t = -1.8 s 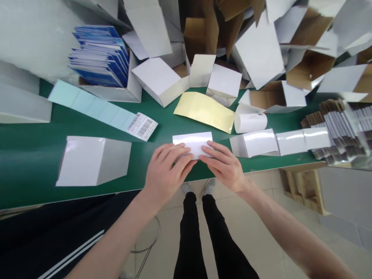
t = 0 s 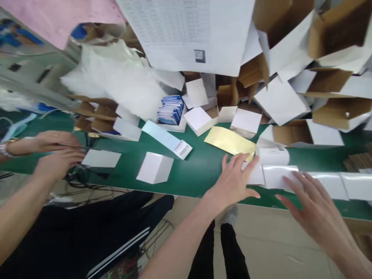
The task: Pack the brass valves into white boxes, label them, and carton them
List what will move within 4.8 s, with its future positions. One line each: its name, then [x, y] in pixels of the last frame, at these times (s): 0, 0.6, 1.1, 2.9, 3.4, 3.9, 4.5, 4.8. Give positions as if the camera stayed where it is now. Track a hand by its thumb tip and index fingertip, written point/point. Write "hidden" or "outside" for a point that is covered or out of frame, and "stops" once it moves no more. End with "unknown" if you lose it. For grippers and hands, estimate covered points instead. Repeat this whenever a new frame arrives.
small white box: [253, 172] [242, 172] stops
small white box: [155, 167] [192, 185] [207, 179] [205, 170] stops
yellow sticker sheet: [230, 142] [230, 142] [227, 141] [216, 184] [211, 189] [215, 199] [232, 131] [235, 132]
left hand: [256, 190]/[256, 159] [194, 178]/[174, 168] [204, 171]/[195, 172] [205, 213]/[210, 206] unknown
right hand: [279, 197]/[283, 177] [238, 170]/[237, 160] [253, 142]/[258, 137] [214, 213]/[210, 201] [209, 224]/[203, 207] [208, 236]/[204, 218] [232, 163]/[241, 136] [217, 170]/[224, 152]

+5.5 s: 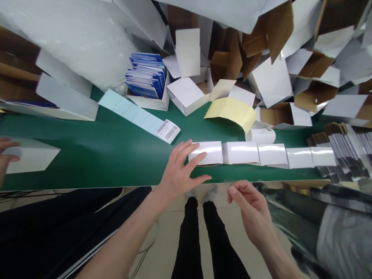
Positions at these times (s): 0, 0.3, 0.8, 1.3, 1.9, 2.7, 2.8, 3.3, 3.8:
clear round seal sticker: [217, 175] [223, 172] [210, 167] [205, 167] [206, 166] hidden hidden hidden hidden
left hand: [207, 177]/[206, 158] [204, 167]/[209, 158] [205, 167]/[209, 158] [205, 167]/[207, 152] [204, 167]/[211, 159] [205, 167]/[211, 160] [204, 167]/[211, 160] [202, 168]/[212, 161] [206, 165]/[213, 162]
right hand: [232, 189]/[231, 192] [226, 178]/[224, 179] [214, 168]/[213, 170] [209, 168]/[209, 170] [209, 167]/[208, 170] [216, 171]/[216, 166] [215, 169]/[212, 162] stops

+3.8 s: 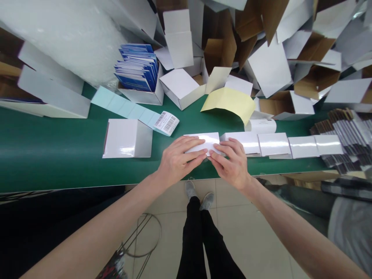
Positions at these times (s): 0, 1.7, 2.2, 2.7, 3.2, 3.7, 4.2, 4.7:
small white box: [202, 144] [208, 145] [210, 140] stops
yellow sticker sheet: [229, 102] [229, 102] [229, 102] [219, 107] [213, 104] [209, 82] hidden [150, 147]
left hand: [203, 157]/[209, 153] [220, 157]/[219, 126] [206, 150]/[203, 118] [163, 167]/[166, 153] [163, 166]/[175, 153] unknown

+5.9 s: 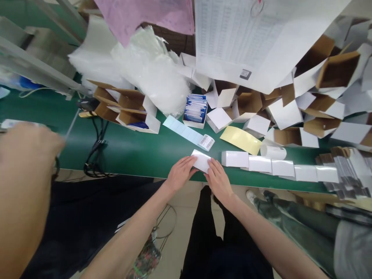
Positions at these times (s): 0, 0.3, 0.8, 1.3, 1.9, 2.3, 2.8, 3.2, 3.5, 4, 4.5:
small white box: [201, 161] [203, 170] stops
left hand: [196, 170]/[198, 161] [200, 183]/[198, 173] [202, 182]/[201, 178] [200, 188]/[197, 183] [202, 180]/[204, 178] [202, 180]/[204, 178] [203, 179]/[204, 179] [203, 177]/[203, 179] [197, 182]/[193, 181] [201, 181]/[202, 179] [199, 181]/[203, 179]
right hand: [207, 175]/[204, 170] [212, 183]/[206, 178] [209, 182]/[205, 180] [207, 182]/[205, 181] [208, 181]/[206, 179] [208, 181]/[207, 178] [207, 181]/[207, 178] [208, 181]/[207, 178] [210, 181]/[208, 178] [211, 182]/[207, 179] [208, 182]/[205, 180]

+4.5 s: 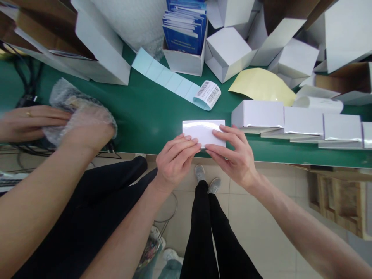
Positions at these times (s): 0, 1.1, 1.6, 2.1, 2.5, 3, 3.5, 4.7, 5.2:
small white box: [204, 135] [215, 130] [212, 128] [210, 126] stops
light blue barcode label strip: [176, 81] [176, 81] [176, 81] [176, 81] [176, 82] outside hidden outside outside
left hand: [197, 153]/[202, 146] [242, 143]/[236, 134] unknown
right hand: [211, 153]/[207, 148] outside outside outside outside unknown

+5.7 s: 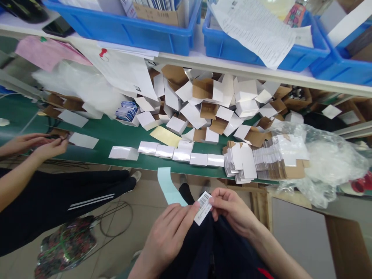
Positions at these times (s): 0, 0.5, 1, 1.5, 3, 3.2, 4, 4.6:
light blue barcode label strip: [173, 194] [180, 192] [173, 186] [176, 182] [184, 174] [193, 179] [196, 183] [198, 186]
white barcode label: [203, 208] [216, 159] stops
left hand: [188, 220]/[199, 205] [172, 206]/[170, 195] [170, 197]/[168, 187] [170, 194]/[168, 184] [188, 177]/[190, 169] [201, 172]/[206, 161] [201, 171]/[209, 160] [202, 174]/[209, 161]
right hand: [212, 199]/[214, 203] [222, 158]/[221, 159] [221, 160]/[220, 160] [220, 161]/[220, 161] [220, 160]/[222, 160] [219, 159]/[220, 161] [222, 157]/[221, 158] [220, 158]/[220, 162]

